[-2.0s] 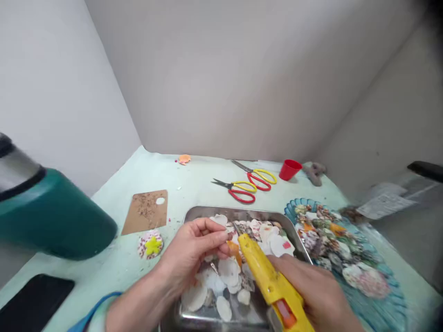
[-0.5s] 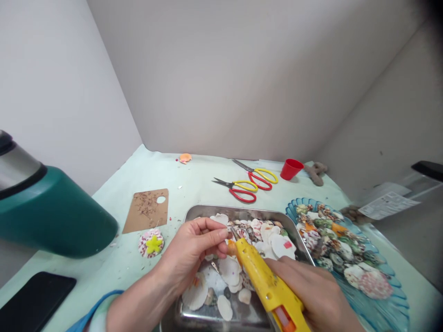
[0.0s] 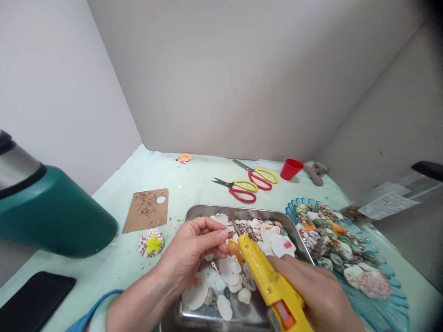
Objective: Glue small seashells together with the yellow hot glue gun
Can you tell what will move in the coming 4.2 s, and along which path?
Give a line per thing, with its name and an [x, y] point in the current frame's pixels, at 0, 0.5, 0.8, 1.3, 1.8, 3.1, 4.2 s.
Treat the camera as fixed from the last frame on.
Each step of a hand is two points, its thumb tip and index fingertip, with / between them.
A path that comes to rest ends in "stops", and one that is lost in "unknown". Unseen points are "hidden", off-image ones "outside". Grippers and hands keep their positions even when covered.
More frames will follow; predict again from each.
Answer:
yellow hot glue gun: [271, 283] [269, 286] [265, 285] [240, 317] [242, 312] stops
small flat seashell: [229, 231] [227, 229] [220, 214] [218, 215] [213, 211] [235, 233] [240, 242]
tiny beige seashell: hidden hidden hidden hidden hidden [253, 227] [244, 239]
left hand: [230, 231]/[225, 232] [227, 229]/[224, 230] [219, 219]/[217, 219] [216, 219]/[216, 218] [210, 214]/[211, 215] [237, 236]/[231, 238] [242, 245]/[237, 246]
right hand: [269, 293]/[261, 264] [270, 295]/[261, 266] [268, 289]/[257, 273] outside/[245, 315] [228, 246]/[227, 249] [253, 232]/[256, 224] [252, 245]/[244, 239]

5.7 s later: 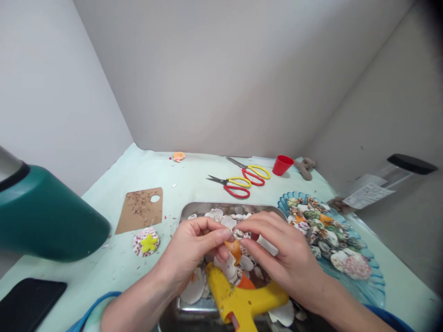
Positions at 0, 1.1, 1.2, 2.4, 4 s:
small flat seashell: [233, 231] [234, 231] [234, 231] [240, 240] [218, 210]
tiny beige seashell: [237, 231] [240, 228] [240, 228] [245, 231] [222, 211]
left hand: [232, 229]/[229, 238] [237, 234]/[235, 235] [237, 234]/[235, 235] [244, 245]/[240, 244] [216, 210]/[219, 216]
right hand: [247, 240]/[237, 233] [253, 236]/[242, 230] [252, 235]/[241, 228] [243, 238]/[248, 254] [263, 310]/[250, 293]

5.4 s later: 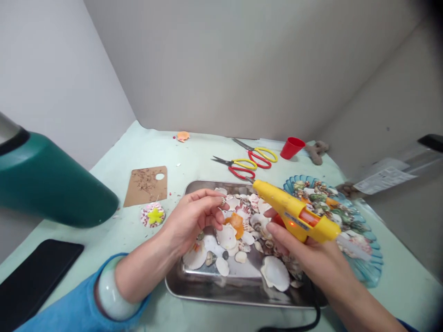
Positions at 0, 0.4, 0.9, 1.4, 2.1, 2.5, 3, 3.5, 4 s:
yellow hot glue gun: [294, 212] [288, 222] [274, 238] [270, 240] [267, 244] [268, 243] [267, 243] [273, 237] [277, 239]
right hand: [269, 226]/[266, 218] [267, 229]/[265, 235] [264, 242]/[258, 229] [267, 243]/[259, 229] [261, 250]/[256, 231] [264, 247]/[259, 229] [265, 246]/[260, 229] stops

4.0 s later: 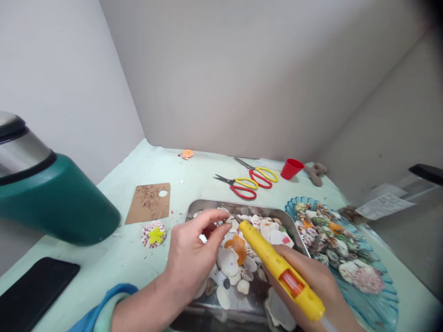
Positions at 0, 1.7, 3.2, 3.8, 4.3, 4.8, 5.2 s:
yellow hot glue gun: [280, 267] [291, 261] [267, 279] [266, 279] [265, 280] [283, 272] [257, 274]
right hand: [271, 273]/[263, 258] [275, 267]/[272, 266] [276, 272]/[262, 259] [273, 272]/[262, 257] [274, 271]/[263, 257] [287, 272]/[274, 258] [279, 290]/[256, 261]

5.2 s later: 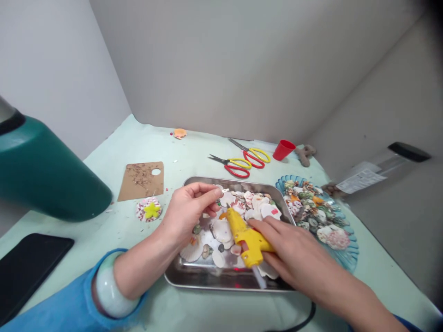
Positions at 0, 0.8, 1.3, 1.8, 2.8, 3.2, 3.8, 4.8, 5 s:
yellow hot glue gun: [248, 239] [236, 250] stops
small flat seashell: [224, 190] [225, 191] [226, 192] [228, 196] [234, 202] [233, 202] [234, 205] [231, 196] [229, 192]
tiny white seashell: hidden hidden [247, 187] [245, 186] [238, 200] [238, 206] [238, 208] [237, 199] [234, 195]
left hand: [223, 190]/[219, 192] [227, 193]/[222, 193] [227, 193]/[224, 194] [231, 196]/[226, 198] [239, 203]/[234, 206] [239, 204]/[235, 206] [239, 206]/[235, 208] [233, 195]/[233, 196] [230, 190]/[230, 198]
right hand: [266, 249]/[247, 228] [256, 230]/[254, 238] [248, 185]/[247, 189] [245, 179]/[241, 183] [237, 194]/[243, 202] [236, 198]/[242, 206] [236, 199]/[245, 208] [241, 194]/[235, 197] [242, 200]/[235, 194]

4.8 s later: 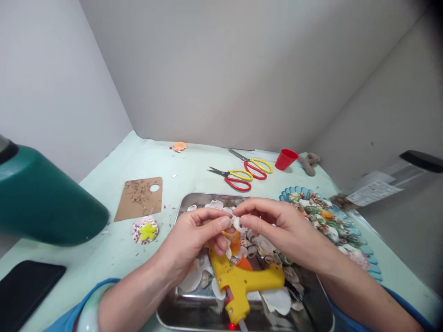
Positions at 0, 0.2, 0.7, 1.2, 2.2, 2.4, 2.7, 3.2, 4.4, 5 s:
tiny white seashell: [237, 222] [233, 217] [238, 214] [235, 216] [235, 217] [236, 218] [237, 217] [235, 211] [238, 221] [239, 225]
left hand: [233, 218]/[233, 218] [228, 212]/[230, 220] [237, 221]/[231, 214] [235, 224]/[233, 218] [234, 225]/[232, 219] [233, 226]/[233, 219] [235, 226]/[231, 219] [230, 215]/[226, 211] [228, 225]/[232, 217] [228, 229]/[236, 221]
right hand: [241, 216]/[234, 220] [242, 224]/[234, 217] [241, 218]/[239, 216] [241, 221]/[238, 221] [241, 222]/[237, 222] [240, 223]/[237, 223] [242, 222]/[237, 221] [245, 221]/[237, 206] [244, 229]/[235, 221] [246, 229]/[238, 222]

